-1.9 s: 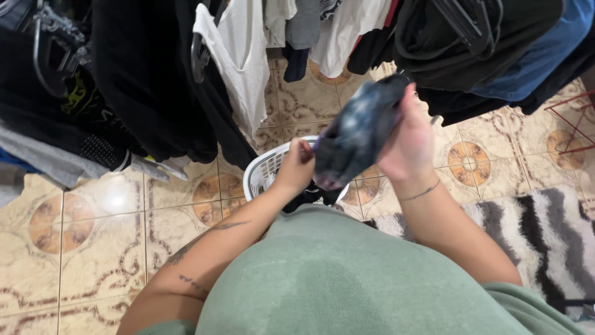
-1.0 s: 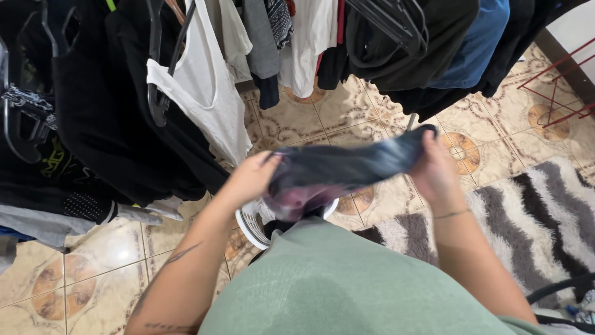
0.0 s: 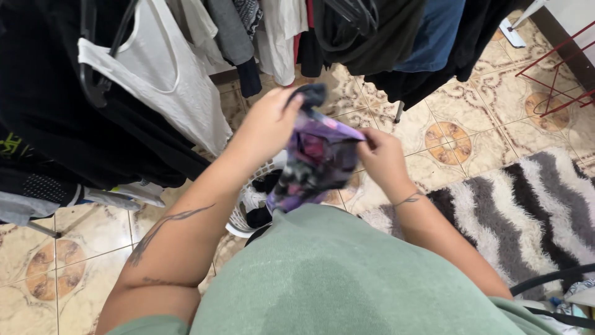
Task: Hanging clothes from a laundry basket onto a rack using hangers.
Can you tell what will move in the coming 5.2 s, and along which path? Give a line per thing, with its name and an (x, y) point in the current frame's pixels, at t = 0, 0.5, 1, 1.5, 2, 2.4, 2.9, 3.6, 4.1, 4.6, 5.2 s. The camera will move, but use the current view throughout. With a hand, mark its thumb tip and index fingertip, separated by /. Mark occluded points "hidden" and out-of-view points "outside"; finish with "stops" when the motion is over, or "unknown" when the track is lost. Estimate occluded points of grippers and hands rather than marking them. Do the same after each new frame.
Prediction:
purple tie-dye top: (318, 156) (342, 163) (343, 183) (329, 171) (314, 155) (285, 121) (310, 97) (333, 75) (306, 114) (248, 126) (252, 137)
black plastic hanger: hidden hidden hidden hidden hidden hidden outside outside (391, 60) (321, 72) (335, 80)
left hand: (300, 100)/(304, 89) (294, 134)/(289, 128) (387, 157)/(395, 150) (292, 121)/(289, 117) (245, 111)/(245, 108) (230, 78)/(238, 52) (277, 34)/(294, 42) (283, 46)/(290, 32) (242, 47)/(262, 42) (158, 53)/(171, 42) (170, 68)/(194, 58)
right hand: (360, 141)/(356, 134) (378, 159)/(396, 135) (371, 146)/(348, 152) (387, 175)/(381, 164) (409, 135)/(421, 130) (409, 75)/(415, 74) (369, 17)/(377, 8) (435, 61)/(438, 62) (438, 136)/(439, 128) (392, 141)/(396, 129) (409, 153)/(411, 145)

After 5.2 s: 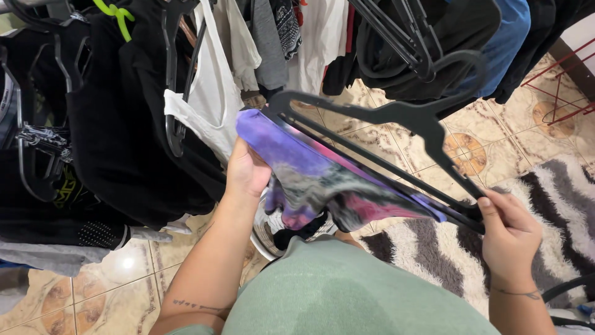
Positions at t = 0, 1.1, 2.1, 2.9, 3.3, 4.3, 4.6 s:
purple tie-dye top: (321, 184) (327, 209) (321, 208) (313, 190) (308, 153) (290, 44) (243, 67)
black plastic hanger: (395, 126) (374, 143) (338, 197) (358, 128) (345, 35) (302, 10) (237, 30)
left hand: (244, 121)/(264, 109) (283, 170)/(283, 160) (258, 192)/(259, 184) (293, 124)/(289, 96) (361, 86)/(347, 55) (315, 130)/(305, 112) (263, 125)/(265, 106)
right hand: (481, 201)/(481, 192) (469, 234)/(480, 219) (442, 234)/(430, 221) (390, 187)/(395, 179) (356, 96)/(358, 84) (324, 62)/(316, 36) (258, 95)/(258, 59)

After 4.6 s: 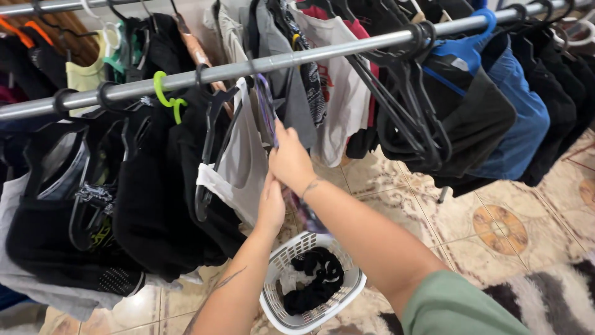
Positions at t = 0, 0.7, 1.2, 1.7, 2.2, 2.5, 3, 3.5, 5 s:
purple tie-dye top: (270, 121) (218, 169) stops
white laundry basket: (311, 282) (311, 282) (310, 255) (328, 264) (351, 270) (351, 274) (348, 289) (359, 305) (359, 305)
white camisole: (290, 277) (290, 277) (290, 277) (290, 277) (290, 277) (323, 263) (323, 267) (337, 318) (317, 290)
left hand: (278, 174)/(281, 157) (305, 232)/(297, 208) (289, 314)/(282, 296) (286, 300)/(271, 284) (301, 264)/(299, 249) (303, 262)/(302, 249) (294, 269)/(294, 256) (302, 322)/(306, 283) (318, 290)/(331, 225)
right hand: (275, 149)/(278, 120) (324, 214)/(330, 196) (358, 275)/(369, 261) (378, 290)/(386, 280) (345, 279)/(343, 271) (313, 274)/(314, 271) (328, 269)/(324, 263) outside (379, 275)/(379, 271)

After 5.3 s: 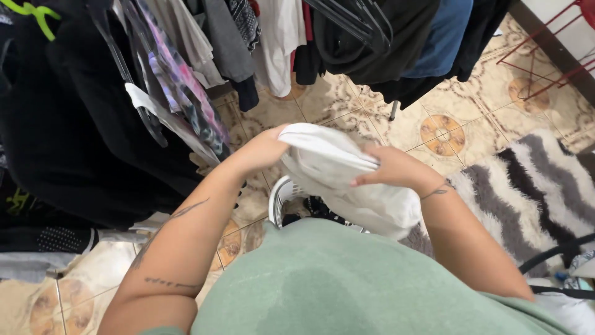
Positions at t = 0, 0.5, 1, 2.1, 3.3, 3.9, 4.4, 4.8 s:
white camisole: (344, 177) (353, 154) (365, 158) (403, 110) (340, 106) (327, 148) (293, 91) (260, 49)
left hand: (293, 145)/(303, 135) (319, 130)/(322, 119) (334, 133)/(343, 126) (384, 160)/(416, 174) (353, 101)/(363, 102) (351, 160)/(360, 165) (331, 150)/(342, 147) (323, 109)/(327, 113)
right hand: (353, 171)/(360, 136) (371, 184)/(375, 146) (379, 207)/(385, 196) (385, 190)/(395, 182) (378, 212)/(376, 212) (376, 164)/(373, 139) (345, 141)/(342, 116) (324, 94)/(332, 74)

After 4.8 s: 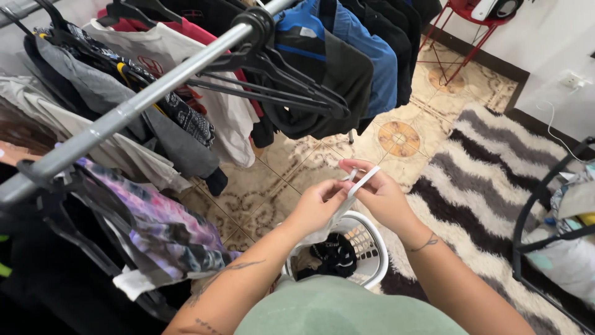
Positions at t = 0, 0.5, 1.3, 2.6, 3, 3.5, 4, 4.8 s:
white camisole: (325, 223) (318, 188) (305, 169) (412, 244) (373, 246) (354, 239) (377, 226) (364, 143)
black plastic hanger: hidden (288, 81) (291, 65) (442, 171) (427, 195) (422, 176) (443, 152) (365, 71)
bunch of black hangers: (265, 73) (265, 73) (265, 73) (265, 73) (265, 73) (265, 73) (262, 81) (257, 93)
left hand: (347, 193)/(350, 192) (274, 153)/(283, 136) (287, 163)/(285, 138) (335, 172)/(337, 163) (318, 187)/(321, 181) (310, 169)/(322, 164) (295, 79)/(255, 91) (280, 87)/(269, 87)
right hand: (349, 186)/(346, 164) (359, 125)/(357, 115) (332, 92)/(330, 95) (550, 227)/(547, 206) (513, 251)/(499, 231) (482, 215)/(479, 200) (505, 200)/(509, 188) (431, 103)/(435, 96)

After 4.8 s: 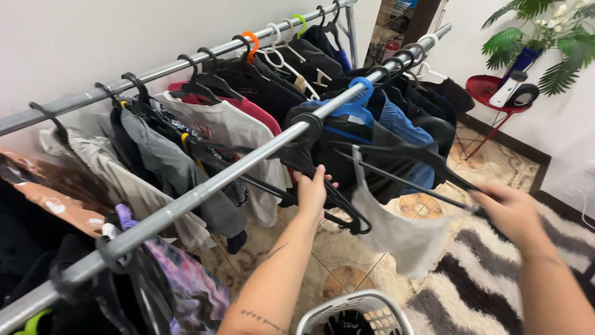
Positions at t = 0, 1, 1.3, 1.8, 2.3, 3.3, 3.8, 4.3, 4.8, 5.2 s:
white laundry basket: (355, 318) (355, 318) (355, 318) (360, 307) (365, 309) (413, 320) stops
white camisole: (402, 228) (323, 194) stops
black plastic hanger: (409, 163) hidden hidden hidden hidden hidden (426, 192) stops
bunch of black hangers: (302, 172) (323, 158) stops
khaki shorts: hidden (335, 313) (335, 313) (335, 313) (326, 305) (435, 329) outside outside outside outside
left hand: (321, 166)/(309, 163) (347, 196)/(324, 186) (358, 268)/(353, 259) outside/(321, 334) (316, 314)/(314, 299) outside outside (433, 321)/(452, 315) (473, 297)/(468, 290) (386, 302)/(385, 282)
right hand: (474, 196)/(476, 189) (399, 215)/(403, 201) (398, 303)/(398, 292) outside outside outside outside/(442, 325) (498, 321)/(468, 310) (419, 328)/(437, 291) (478, 330)/(471, 315)

